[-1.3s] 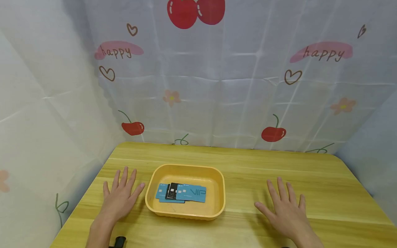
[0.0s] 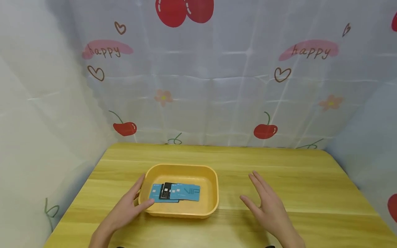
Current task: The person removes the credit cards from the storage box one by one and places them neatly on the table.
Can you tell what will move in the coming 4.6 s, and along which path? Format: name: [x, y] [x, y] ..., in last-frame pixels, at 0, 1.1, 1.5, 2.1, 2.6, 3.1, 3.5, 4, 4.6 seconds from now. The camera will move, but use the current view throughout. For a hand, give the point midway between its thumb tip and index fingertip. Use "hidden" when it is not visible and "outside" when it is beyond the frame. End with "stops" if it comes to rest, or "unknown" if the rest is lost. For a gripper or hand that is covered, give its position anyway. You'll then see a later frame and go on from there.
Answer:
right hand: [247, 185] [206, 180] [192, 184] [183, 188] stops

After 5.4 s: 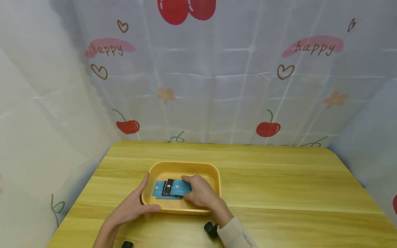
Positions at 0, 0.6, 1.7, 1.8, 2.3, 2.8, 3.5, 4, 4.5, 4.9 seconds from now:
blue VIP card: [186, 188] [185, 187] [196, 187] [199, 188] [228, 189] [239, 192] [240, 194] [242, 195] stops
right hand: [185, 186] [183, 186] [194, 185] [198, 186] [225, 189] [235, 191] [238, 193] stops

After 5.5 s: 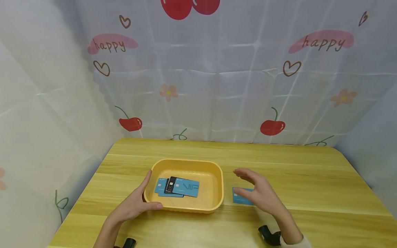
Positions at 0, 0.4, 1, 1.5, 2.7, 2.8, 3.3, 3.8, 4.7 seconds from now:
right hand: [234, 180] [217, 182] [192, 182] [182, 183] [174, 185] [176, 185] [179, 186] stops

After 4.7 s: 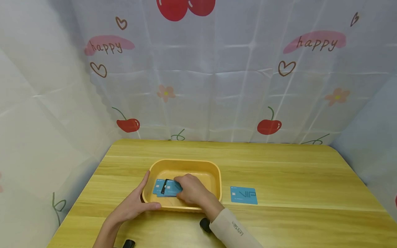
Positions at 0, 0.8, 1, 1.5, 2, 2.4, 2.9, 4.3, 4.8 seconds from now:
blue VIP card: [176, 189] [174, 194] [174, 194] [173, 192] [173, 188] [173, 187] [174, 187] [174, 184] [183, 182]
right hand: [177, 189] [175, 188] [177, 184] [174, 188] [172, 186] [175, 186] [175, 185] [174, 182] [182, 182]

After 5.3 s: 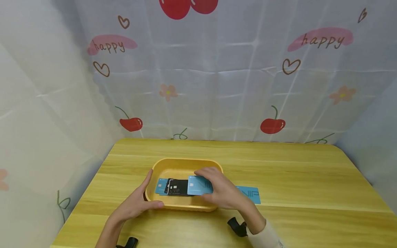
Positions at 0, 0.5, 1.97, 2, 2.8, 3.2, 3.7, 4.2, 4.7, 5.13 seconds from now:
blue VIP card: [202, 186] [215, 191] [266, 193] [267, 193] [276, 198] stops
right hand: [199, 184] [212, 190] [262, 191] [262, 191] [271, 197] [270, 198] [270, 196] [270, 196] [269, 196] [267, 190]

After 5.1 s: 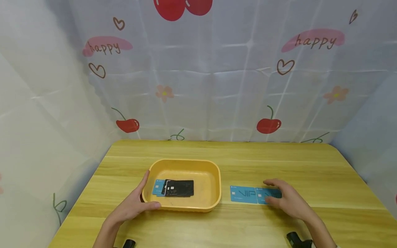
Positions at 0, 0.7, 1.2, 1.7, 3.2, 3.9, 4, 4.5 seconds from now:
right hand: [264, 189] [236, 188] [199, 186] [191, 187] [183, 190] [180, 187] stops

